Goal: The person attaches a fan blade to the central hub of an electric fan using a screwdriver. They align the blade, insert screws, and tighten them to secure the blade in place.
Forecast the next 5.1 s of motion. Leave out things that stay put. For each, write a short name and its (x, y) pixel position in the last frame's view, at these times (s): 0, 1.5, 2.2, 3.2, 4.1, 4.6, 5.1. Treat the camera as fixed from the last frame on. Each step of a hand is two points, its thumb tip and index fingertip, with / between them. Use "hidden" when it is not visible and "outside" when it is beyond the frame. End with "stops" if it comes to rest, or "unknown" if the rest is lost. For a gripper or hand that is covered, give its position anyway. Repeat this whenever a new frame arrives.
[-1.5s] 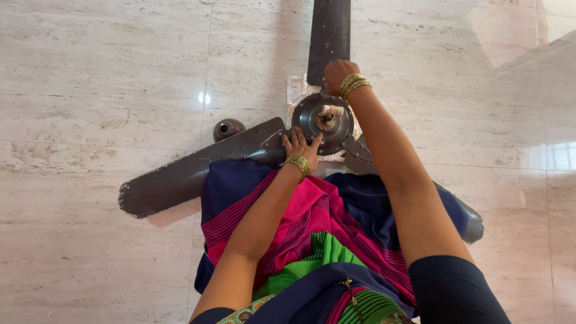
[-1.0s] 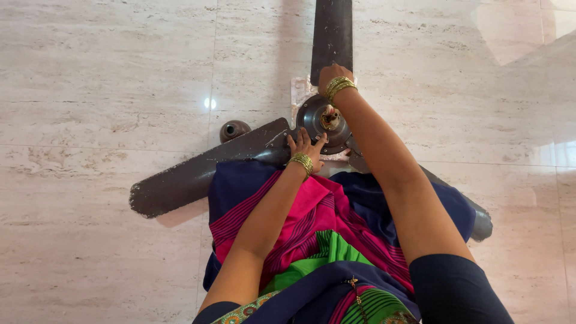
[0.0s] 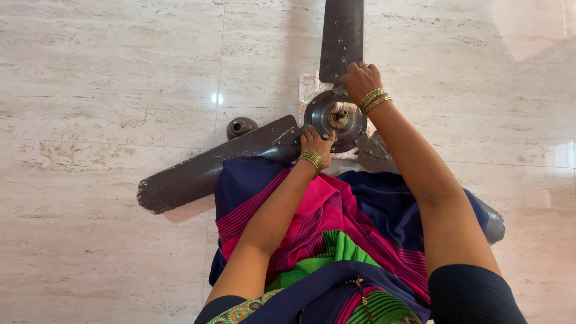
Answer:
left hand: (334, 157)/(334, 131) (334, 156)/(332, 131) (333, 155)/(332, 130) (332, 137)/(326, 118) (330, 143)/(321, 117) stops
right hand: (350, 81)/(347, 85) (345, 89)/(348, 92) (353, 84)/(349, 81) (353, 84)/(352, 83) (339, 78)/(348, 82) (340, 86)/(344, 89) (340, 83)/(344, 81)

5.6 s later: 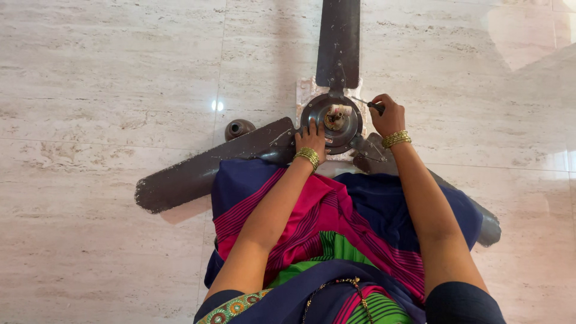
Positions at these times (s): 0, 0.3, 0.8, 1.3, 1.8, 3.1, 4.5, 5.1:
black-handled screwdriver: (368, 103) (367, 96) (364, 95) (362, 93) (354, 84) (358, 85) (348, 86) (348, 85)
right hand: (372, 107)/(375, 101) (371, 99)/(370, 94) (368, 95)/(367, 93) (365, 95)/(364, 92) (354, 80)/(363, 84) (358, 83)/(363, 86) (350, 86)/(357, 84) (352, 85)/(356, 83)

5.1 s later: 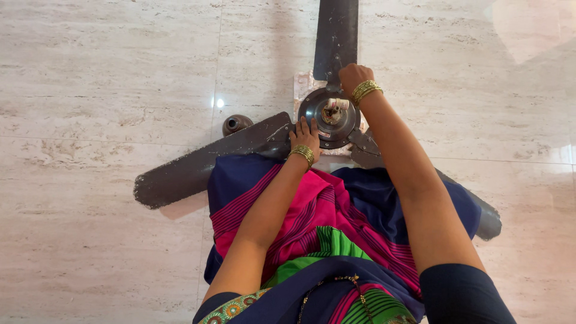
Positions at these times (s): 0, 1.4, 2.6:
black-handled screwdriver: (339, 86) (375, 127) (372, 125)
right hand: (343, 86)/(347, 83) (379, 131)/(376, 124) (380, 128)/(372, 123)

